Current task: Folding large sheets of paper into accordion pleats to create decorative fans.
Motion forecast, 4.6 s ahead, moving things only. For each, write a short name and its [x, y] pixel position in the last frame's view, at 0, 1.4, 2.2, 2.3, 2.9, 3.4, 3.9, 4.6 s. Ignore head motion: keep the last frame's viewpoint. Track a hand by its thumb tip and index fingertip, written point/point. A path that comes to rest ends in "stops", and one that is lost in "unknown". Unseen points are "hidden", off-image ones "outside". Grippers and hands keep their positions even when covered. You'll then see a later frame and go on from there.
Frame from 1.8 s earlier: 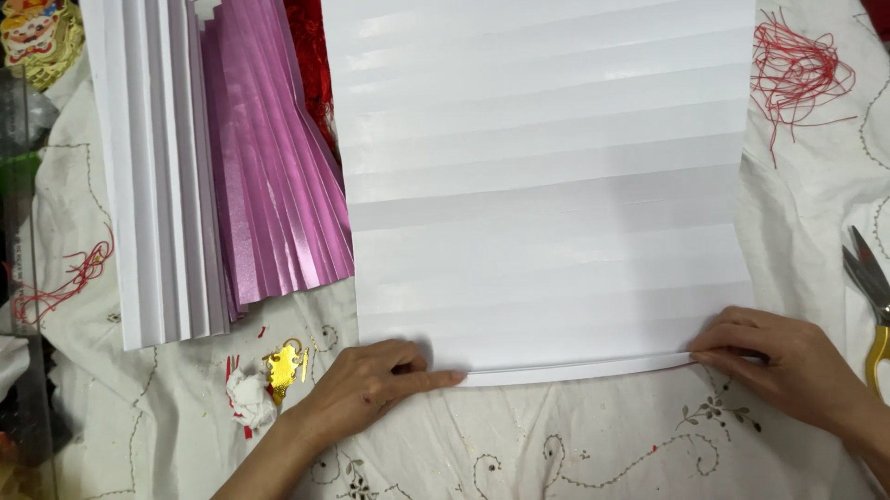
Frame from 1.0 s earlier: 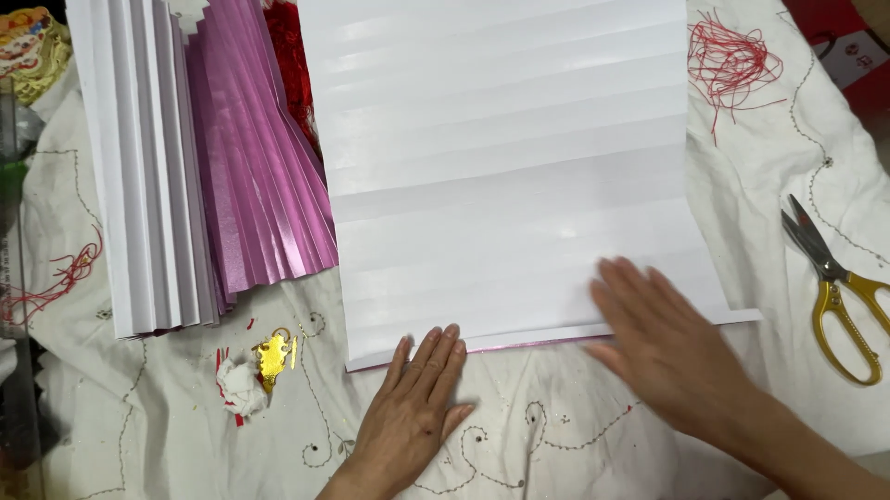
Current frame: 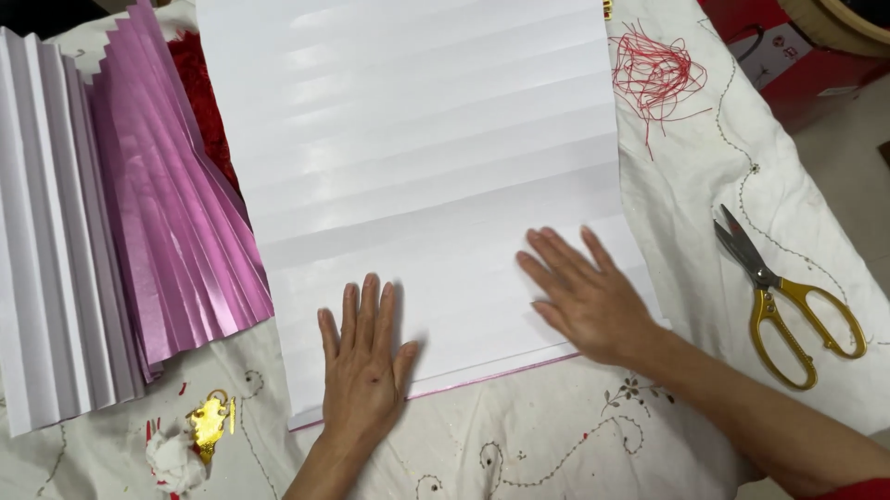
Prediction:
large white and pink paper sheet: [434, 169] [452, 222] [442, 252] [458, 266] [469, 321] [476, 340] [452, 222] [447, 197]
left hand: [413, 343]/[390, 286] [451, 470]/[443, 463] outside outside outside outside [437, 432]/[459, 420] [451, 425]/[448, 405]
right hand: [533, 307]/[518, 255] [570, 442]/[580, 443] outside outside outside outside [578, 395]/[563, 399] [556, 387]/[547, 378]

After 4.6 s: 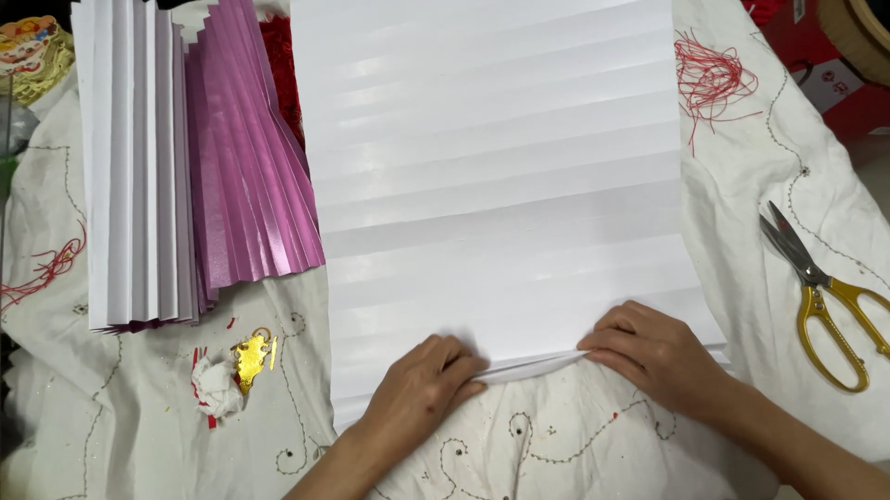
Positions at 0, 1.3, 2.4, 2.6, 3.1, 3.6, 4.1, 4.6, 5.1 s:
large white and pink paper sheet: [498, 160] [497, 148] [489, 145] [488, 141] [495, 133] [495, 139] [492, 138] [507, 166] [498, 179]
left hand: [481, 379]/[479, 360] [407, 357]/[409, 337] [457, 383]/[455, 329] [449, 378]/[453, 330] [439, 342]/[459, 324] [434, 334]/[459, 323] [468, 353]/[453, 312] [395, 382]/[454, 376] [452, 222]/[451, 224]
right hand: [589, 353]/[580, 343] [644, 330]/[635, 319] [485, 419]/[477, 332] [598, 388]/[595, 315] [624, 326]/[633, 299] [626, 299]/[626, 301] [591, 317]/[587, 286] [729, 365]/[693, 300] [570, 211]/[566, 199]

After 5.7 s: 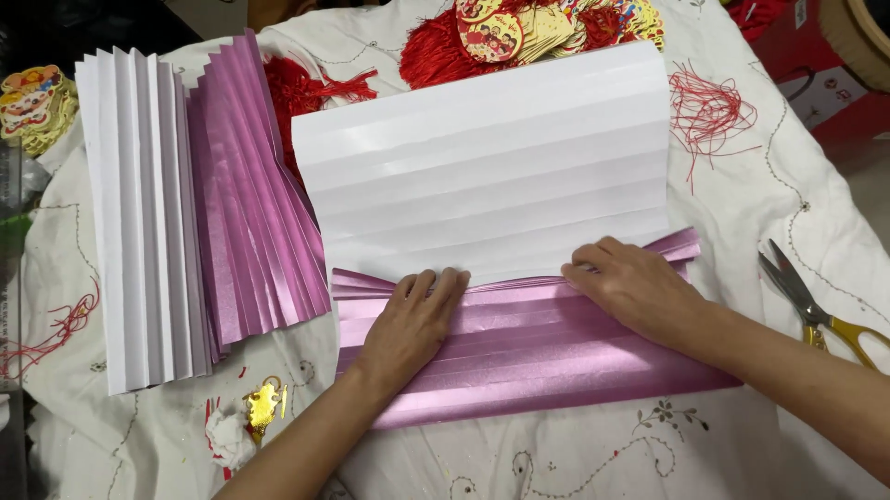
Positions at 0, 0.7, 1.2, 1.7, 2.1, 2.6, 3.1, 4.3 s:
large white and pink paper sheet: [501, 243] [510, 243] [513, 190] [499, 215] [499, 213] [494, 211] [488, 198] [492, 196]
left hand: [446, 302]/[459, 283] [460, 297]/[450, 258] [467, 398]/[480, 380] [468, 388]/[482, 379] [460, 409]/[461, 380] [423, 392]/[432, 380] [425, 383]/[430, 371] [435, 361]/[445, 344]
right hand: [576, 286]/[575, 280] [585, 262]/[580, 240] [622, 347]/[631, 352] [592, 377]/[582, 364] [603, 375]/[592, 362] [641, 366]/[635, 349] [635, 345]/[635, 338] [601, 341]/[608, 317]

